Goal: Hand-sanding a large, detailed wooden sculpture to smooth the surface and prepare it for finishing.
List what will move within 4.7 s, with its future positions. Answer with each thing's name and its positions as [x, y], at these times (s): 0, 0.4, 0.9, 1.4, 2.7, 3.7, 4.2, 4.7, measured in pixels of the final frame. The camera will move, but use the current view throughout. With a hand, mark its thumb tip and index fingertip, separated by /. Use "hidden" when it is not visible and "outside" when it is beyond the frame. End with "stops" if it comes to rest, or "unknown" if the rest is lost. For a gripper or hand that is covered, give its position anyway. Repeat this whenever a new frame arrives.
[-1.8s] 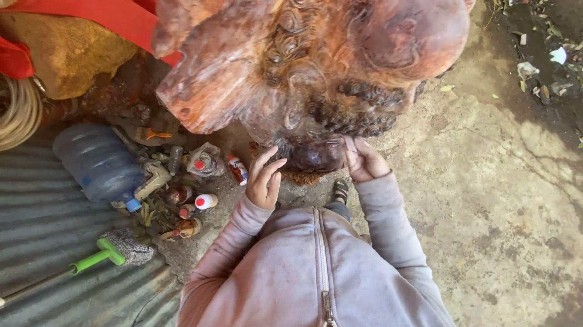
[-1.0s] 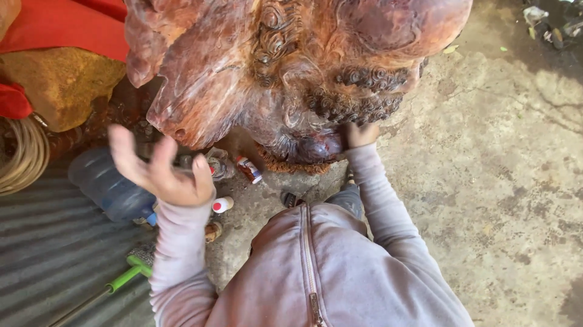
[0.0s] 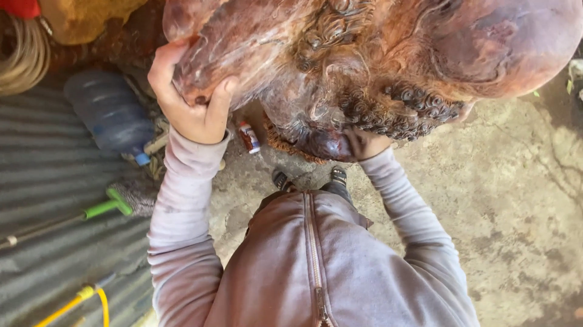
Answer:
left hand: [229, 81]/[183, 45] [226, 77]/[178, 48] [222, 73]/[165, 43] [218, 82]/[180, 52] [221, 74]/[176, 47] stops
right hand: [344, 134]/[345, 134] [351, 138]/[354, 140] [321, 119]/[326, 117] [314, 125]/[327, 132] [337, 106]/[321, 125] [330, 107]/[326, 130] [311, 117]/[320, 135] [315, 128]/[331, 134]

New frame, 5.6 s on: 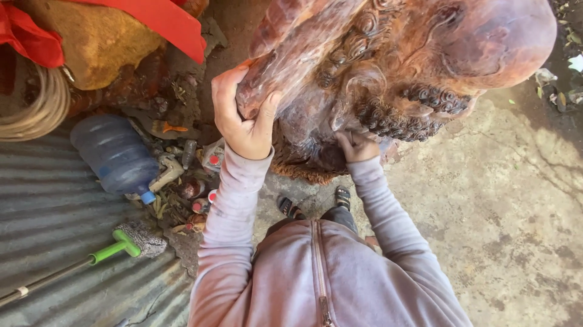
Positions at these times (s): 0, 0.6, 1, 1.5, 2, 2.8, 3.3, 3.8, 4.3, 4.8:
small folded piece of sandpaper: hidden hidden [363, 156] [336, 154] [350, 105] [354, 114] [346, 97] [348, 104] [347, 99] [349, 98]
left hand: [274, 93]/[246, 68] [281, 98]/[251, 73] [348, 164]/[333, 154] [339, 149]/[336, 143] [353, 103]/[351, 103] [355, 112]/[356, 116] [352, 94]/[349, 95] [350, 101]/[348, 103] [348, 96]/[346, 100] [353, 99]/[350, 102]
right hand: [338, 134]/[342, 138] [343, 133]/[342, 131] [367, 155]/[365, 173] [354, 159]/[356, 154] [364, 158]/[362, 154] stops

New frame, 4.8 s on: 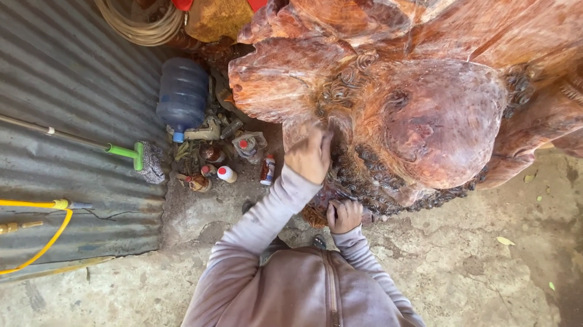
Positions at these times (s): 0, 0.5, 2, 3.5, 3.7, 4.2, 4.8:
small folded piece of sandpaper: [328, 135] [329, 135] [325, 135] [318, 137] [340, 148] [344, 129] [344, 136]
left hand: [330, 138]/[326, 138] [339, 137]/[331, 137] [337, 134]/[330, 133] [325, 139]/[321, 138] [353, 144]/[349, 145] [351, 132]/[347, 131] [351, 140]/[347, 137]

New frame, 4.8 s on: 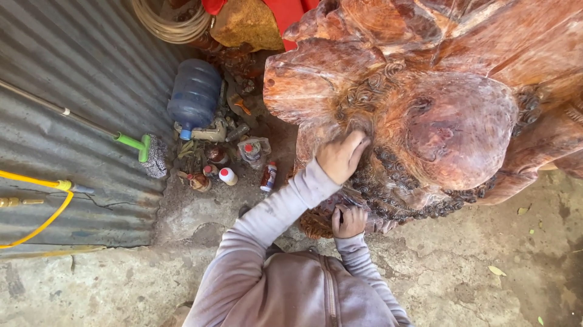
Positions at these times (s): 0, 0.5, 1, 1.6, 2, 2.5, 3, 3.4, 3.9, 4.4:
small folded piece of sandpaper: [364, 141] [367, 138] [370, 134] [363, 126] [359, 120] [353, 113] [366, 125] [368, 121] [347, 139] [329, 156]
left hand: [371, 146]/[367, 143] [371, 143]/[368, 142] [374, 139]/[369, 137] [376, 153]/[375, 149] [376, 146]/[378, 146] [356, 117]/[357, 109] [361, 122]/[375, 118] [368, 121]/[377, 114] [324, 145]/[329, 139] [338, 155]/[333, 150]

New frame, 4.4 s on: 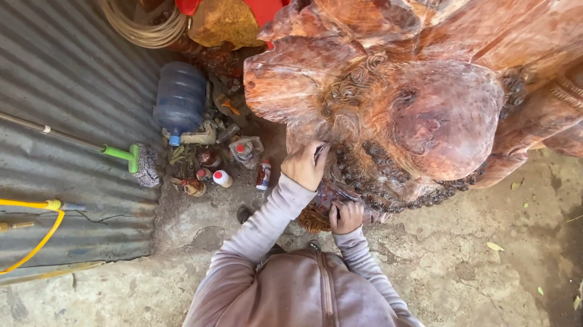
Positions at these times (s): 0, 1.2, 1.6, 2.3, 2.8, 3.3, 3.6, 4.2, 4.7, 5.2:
small folded piece of sandpaper: [320, 152] [321, 147] [324, 140] [324, 141] [319, 152] [321, 138] [326, 154] [324, 213] [317, 215] [298, 188]
left hand: [329, 150]/[323, 146] [331, 145]/[328, 144] [334, 140]/[330, 138] [330, 139]/[327, 138] [324, 150]/[322, 149] [328, 134]/[325, 132] [326, 153]/[327, 150] [322, 215]/[320, 206] [320, 237]/[316, 205] [259, 144]/[233, 106]
right hand: [333, 206]/[333, 202] [333, 206]/[333, 203] [334, 207]/[334, 203] [334, 207]/[334, 203] [334, 206]/[333, 203] [333, 207]/[333, 203] [333, 207]/[332, 203] [328, 217]/[326, 206] [314, 224]/[317, 203] [292, 186]/[298, 180]

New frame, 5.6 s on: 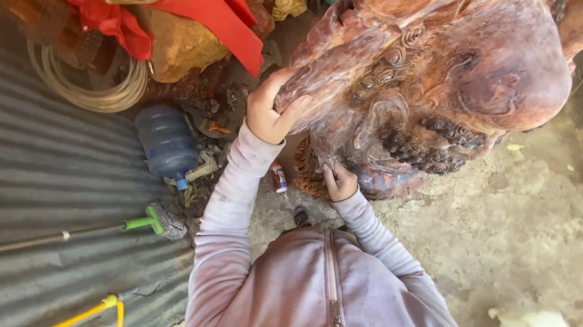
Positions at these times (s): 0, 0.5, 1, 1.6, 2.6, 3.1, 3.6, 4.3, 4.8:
small folded piece of sandpaper: [328, 168] [323, 176] [312, 144] [297, 140] [313, 137] [308, 138] [304, 138] [297, 137] [299, 133]
left hand: [307, 97]/[296, 68] [303, 98]/[292, 71] [295, 105]/[293, 70] [291, 120]/[279, 76] [288, 118]/[281, 77] [287, 119]/[279, 79] [285, 121]/[278, 83] [279, 130]/[283, 77] [276, 129]/[282, 77]
right hand: [323, 166]/[321, 172] [318, 180]/[318, 176] [307, 146]/[311, 135] [291, 143]/[307, 131] [307, 130]/[313, 133] [305, 138]/[307, 150] [304, 144]/[306, 154] [302, 132]/[301, 135] [300, 131]/[299, 138]

